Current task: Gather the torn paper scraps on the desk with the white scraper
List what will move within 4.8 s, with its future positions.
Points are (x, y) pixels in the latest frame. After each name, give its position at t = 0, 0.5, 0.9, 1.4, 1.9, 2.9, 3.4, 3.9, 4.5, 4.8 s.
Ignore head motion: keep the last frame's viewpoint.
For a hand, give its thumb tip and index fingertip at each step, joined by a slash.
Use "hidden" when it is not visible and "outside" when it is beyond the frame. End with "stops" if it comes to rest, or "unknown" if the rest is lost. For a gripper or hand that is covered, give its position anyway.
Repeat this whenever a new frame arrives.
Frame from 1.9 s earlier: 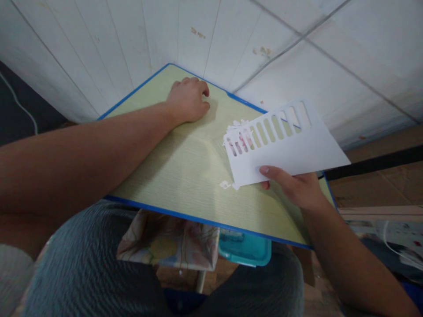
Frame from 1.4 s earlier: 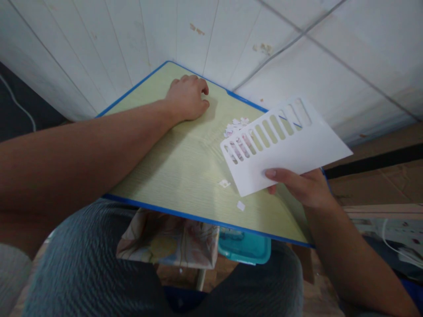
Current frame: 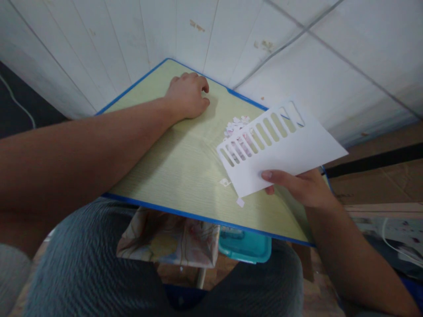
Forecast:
white slotted plastic scraper: (279, 150) (261, 172) (270, 159) (275, 143) (259, 171) (312, 128) (306, 130) (302, 134) (277, 148) (297, 137)
left hand: (203, 101)/(209, 94) (203, 101)/(207, 93) (203, 101)/(206, 93) (204, 101)/(209, 94) (203, 101)/(206, 93) (205, 100)/(211, 95) (210, 104)/(209, 93) (214, 108)/(215, 91) (208, 103)/(211, 95) (206, 102)/(211, 95)
right hand: (254, 175)/(268, 183) (254, 199)/(259, 198) (257, 186)/(259, 182) (250, 163)/(259, 183) (254, 198)/(261, 199) (278, 144)/(289, 153) (274, 147)/(287, 161) (270, 151)/(284, 164) (254, 172)/(265, 180) (263, 158)/(278, 179)

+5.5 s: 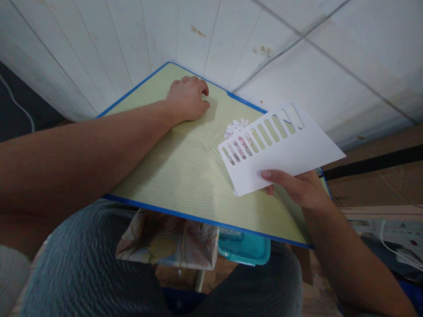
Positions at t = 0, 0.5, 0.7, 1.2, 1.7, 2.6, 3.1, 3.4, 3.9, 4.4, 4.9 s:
white slotted plastic scraper: (278, 151) (276, 147) (277, 148) (277, 149) (275, 151) (274, 157) (317, 136) (296, 160) (286, 153) (297, 153) (291, 137)
left hand: (210, 107)/(213, 98) (203, 104)/(207, 97) (204, 103)/(208, 97) (204, 103)/(206, 96) (207, 104)/(209, 96) (204, 103)/(206, 95) (202, 103)/(202, 100) (195, 109)/(194, 106) (190, 136)/(188, 121) (195, 122)/(186, 107) (205, 102)/(204, 94)
right hand: (255, 171)/(269, 183) (254, 166)/(268, 183) (254, 167)/(267, 182) (255, 171)/(269, 184) (254, 176)/(265, 182) (260, 178)/(265, 177) (282, 147)/(286, 153) (265, 160)/(269, 166) (263, 152)/(262, 149) (273, 155)/(275, 152) (266, 148)/(266, 159)

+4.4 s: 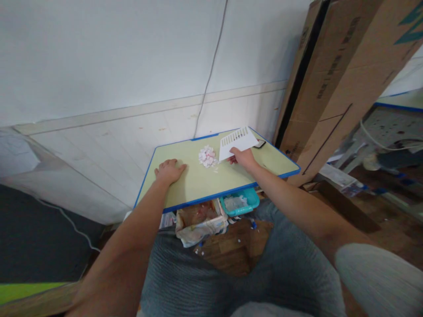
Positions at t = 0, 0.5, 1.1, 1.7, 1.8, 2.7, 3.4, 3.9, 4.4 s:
white slotted plastic scraper: (237, 143) (226, 139) (234, 141) (232, 140) (230, 141) (226, 147) (227, 143) (224, 152) (224, 161)
left hand: (184, 164)/(176, 161) (183, 152)/(181, 149) (187, 153)/(185, 153) stops
right hand: (228, 151)/(227, 150) (220, 151)/(224, 156) (225, 156)/(231, 162) (222, 157)/(231, 161) (221, 159)/(230, 162) (226, 167)/(232, 168) (221, 165)/(229, 168) (225, 171)/(231, 172) (228, 176)/(232, 175)

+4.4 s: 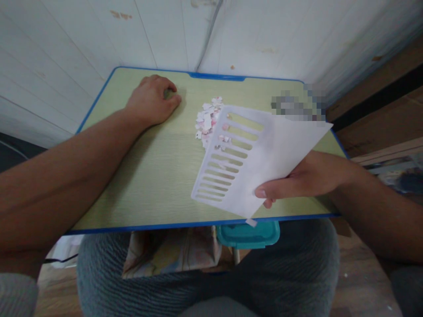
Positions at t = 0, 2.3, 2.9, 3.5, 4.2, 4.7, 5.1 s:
white slotted plastic scraper: (253, 158) (305, 94) (279, 113) (272, 120) (277, 118) (253, 163) (251, 165)
left hand: (178, 96)/(177, 93) (180, 100)/(183, 94) (178, 99)/(180, 95) (180, 100)/(183, 93) (180, 99)/(183, 94) (184, 100)/(186, 91) (186, 99)/(188, 92)
right hand: (254, 203)/(261, 201) (258, 132)/(265, 155) (240, 145)/(258, 163) (240, 151)/(252, 167) (243, 154)/(262, 170) (229, 207)/(232, 210) (227, 212)/(220, 212)

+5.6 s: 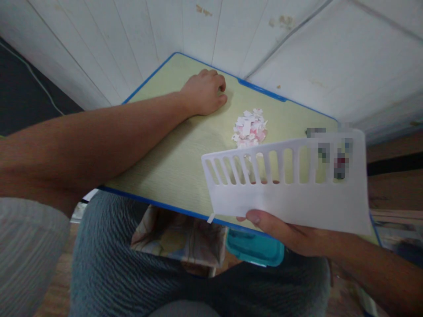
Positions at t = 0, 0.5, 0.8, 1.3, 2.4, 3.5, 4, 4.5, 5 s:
white slotted plastic scraper: (286, 185) (297, 170) (299, 168) (296, 170) (350, 145) (317, 149) (319, 146) (335, 139) (329, 140)
left hand: (227, 101)/(227, 94) (223, 97)/(223, 93) (224, 97)/(225, 93) (223, 97)/(223, 93) (219, 98)/(219, 96) (220, 98)/(222, 95) stops
right hand: (244, 223)/(228, 209) (258, 204)/(262, 215) (271, 204)/(283, 221) (271, 204)/(282, 217) (289, 159)/(284, 179) (272, 167)/(275, 186) (275, 160)/(279, 182) (280, 159)/(283, 180) (279, 159)/(284, 180)

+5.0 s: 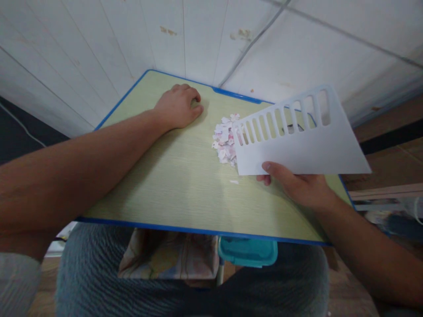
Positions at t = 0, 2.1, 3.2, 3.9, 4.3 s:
white slotted plastic scraper: (297, 138) (312, 136) (275, 168) (311, 125) (286, 119)
left hand: (202, 107)/(201, 104) (200, 108)/(202, 105) (200, 108)/(200, 103) (200, 109)/(203, 104) (194, 104)/(198, 103)
right hand: (257, 162)/(266, 181) (265, 164)/(272, 185) (255, 201)/(268, 214) (283, 142)/(287, 146) (272, 133)/(276, 127)

